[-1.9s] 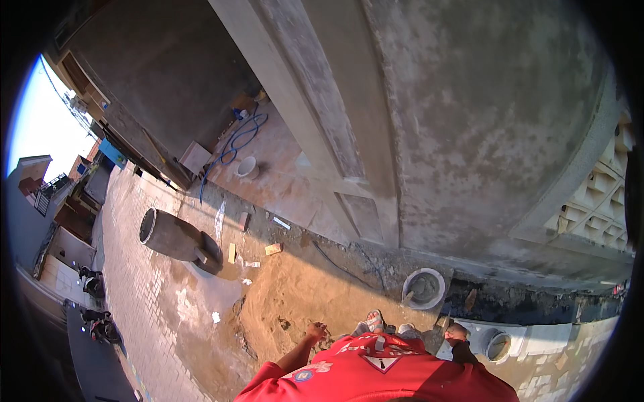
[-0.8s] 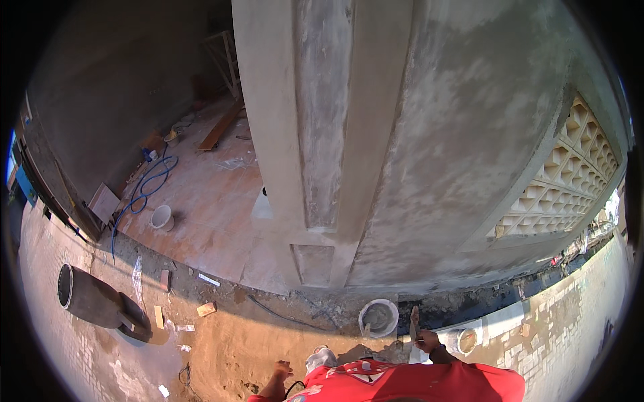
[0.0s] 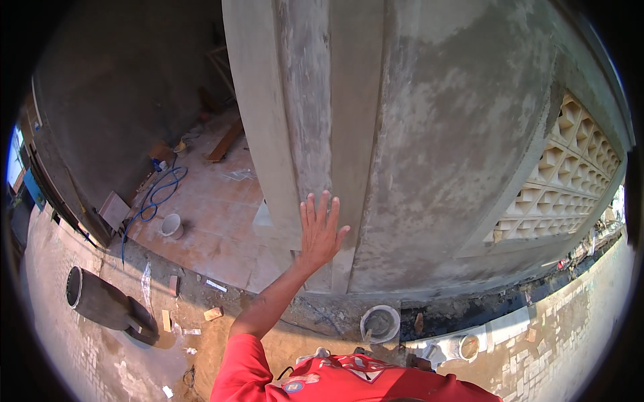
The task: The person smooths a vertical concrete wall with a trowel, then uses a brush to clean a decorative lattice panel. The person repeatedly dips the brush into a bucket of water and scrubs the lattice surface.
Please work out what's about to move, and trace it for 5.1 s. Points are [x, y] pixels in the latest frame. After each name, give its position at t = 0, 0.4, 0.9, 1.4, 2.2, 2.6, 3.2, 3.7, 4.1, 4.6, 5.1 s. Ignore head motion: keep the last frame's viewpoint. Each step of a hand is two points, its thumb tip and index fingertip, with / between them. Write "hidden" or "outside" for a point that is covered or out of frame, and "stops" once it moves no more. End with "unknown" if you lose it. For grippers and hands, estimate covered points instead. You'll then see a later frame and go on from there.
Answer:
small rectangular finishing trowel: [412, 361] [409, 363] [407, 365] [404, 367] [402, 380] outside [461, 349] [465, 352] [453, 346] [388, 330] [389, 326]
left hand: [345, 228]/[336, 199] [377, 94]/[358, 61] [376, 91]/[363, 58] [351, 263]/[350, 237] [285, 357]/[284, 356] [297, 333]/[294, 332] [290, 399]/[281, 397] [290, 400]/[280, 401] [350, 367]/[343, 364] [375, 374]/[370, 369] [372, 370]/[366, 368]
right hand: [406, 365]/[409, 359] [401, 365]/[403, 361] [404, 356]/[405, 350] [403, 370]/[402, 366] [407, 385]/[405, 381] outside [461, 352]/[464, 347] [466, 352]/[468, 351] [459, 347]/[458, 343] [393, 326]/[387, 326] [390, 323]/[387, 325]

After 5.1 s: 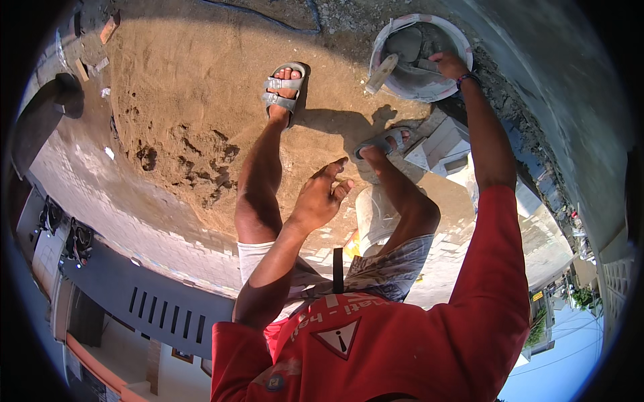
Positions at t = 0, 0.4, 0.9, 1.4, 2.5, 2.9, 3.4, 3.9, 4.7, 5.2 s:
small rectangular finishing trowel: [430, 65] [429, 68] [468, 99] hidden hidden hidden hidden hidden hidden hidden
left hand: [349, 183]/[341, 161] [351, 181]/[342, 160] [331, 159]/[333, 144] unknown
right hand: [436, 62]/[428, 60] [437, 64]/[428, 59] [489, 103]/[473, 89] unknown

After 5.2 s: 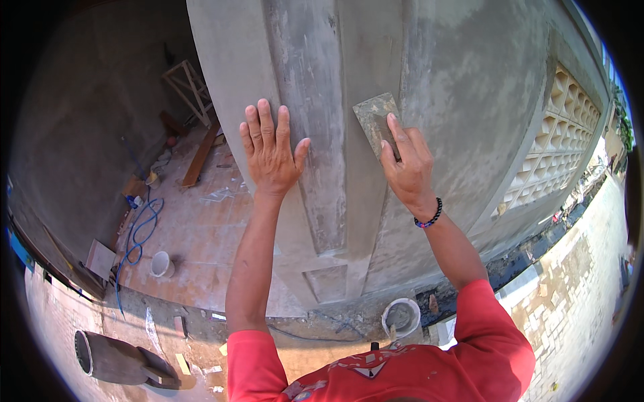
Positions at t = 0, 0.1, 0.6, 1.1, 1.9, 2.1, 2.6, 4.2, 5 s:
small rectangular finishing trowel: [380, 126] [391, 102] [404, 106] [409, 92] [392, 59] [383, 123] [391, 87] [407, 105] [390, 77]
right hand: [389, 144]/[391, 113] [400, 122]/[407, 89] [418, 124]/[415, 98] [429, 110]/[418, 90] [402, 74]/[401, 39] [393, 138]/[390, 107] [398, 103]/[398, 71] [407, 125]/[426, 89] [393, 99]/[407, 59]

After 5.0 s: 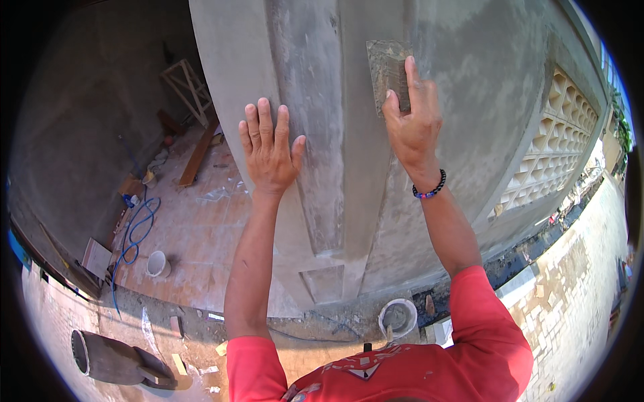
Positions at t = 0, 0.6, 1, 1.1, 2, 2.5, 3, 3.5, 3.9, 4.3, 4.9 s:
small rectangular finishing trowel: [390, 77] [388, 61] [374, 187] [383, 197] [379, 140] [383, 147] [373, 198] [377, 248] [361, 229] [364, 243] [370, 211]
right hand: [394, 99]/[408, 60] [395, 83]/[405, 42] [384, 203]/[388, 173] [390, 209]/[399, 179] [379, 157]/[394, 125] [386, 163]/[398, 129] [372, 213]/[377, 189] [379, 256]/[380, 238] [362, 237]/[368, 215] [362, 249]/[369, 227] [370, 225]/[378, 201]

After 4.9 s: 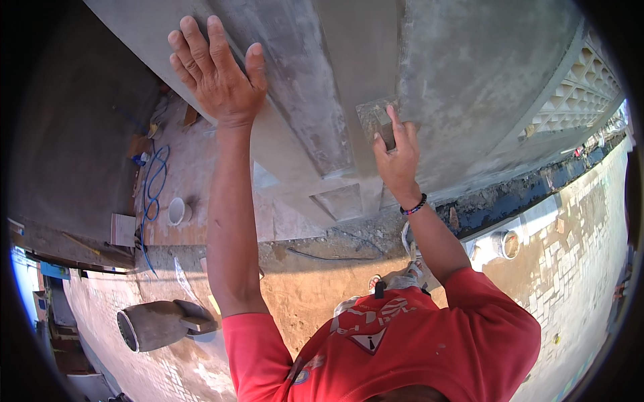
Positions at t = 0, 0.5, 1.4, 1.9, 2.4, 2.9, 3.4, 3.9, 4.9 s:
small rectangular finishing trowel: [379, 125] [376, 107] [374, 184] [392, 178] [378, 98] [397, 126] hidden [379, 25] [385, 106]
right hand: [381, 141]/[389, 112] [382, 125]/[390, 90] [373, 190]/[379, 171] [399, 182]/[390, 162] [379, 117]/[388, 84] [393, 137]/[402, 106] unknown

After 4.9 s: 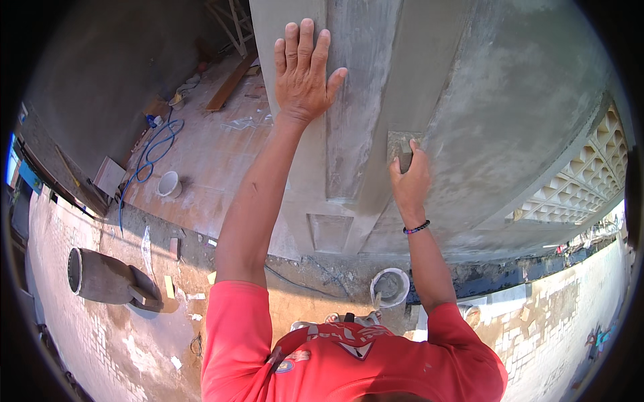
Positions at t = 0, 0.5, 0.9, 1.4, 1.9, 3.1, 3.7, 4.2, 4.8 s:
small rectangular finishing trowel: [404, 154] [399, 282] [418, 328] [426, 318] hidden [443, 356] [423, 330] [414, 346] [426, 386]
left hand: [342, 69]/[324, 32] [347, 69]/[327, 29] [334, 132]/[315, 100] [317, 299]/[310, 294] [326, 315]/[315, 309] [353, 305]/[350, 306] [355, 297]/[352, 295] [305, 362]/[297, 361] [385, 318]/[377, 311]
right hand: [399, 161]/[412, 142] [396, 284]/[405, 272] [420, 328]/[425, 326] [423, 323]/[426, 321] [421, 345]/[423, 345] [444, 362]/[444, 359] [423, 330]/[422, 327] [416, 347]/[416, 345] [422, 390]/[421, 389]

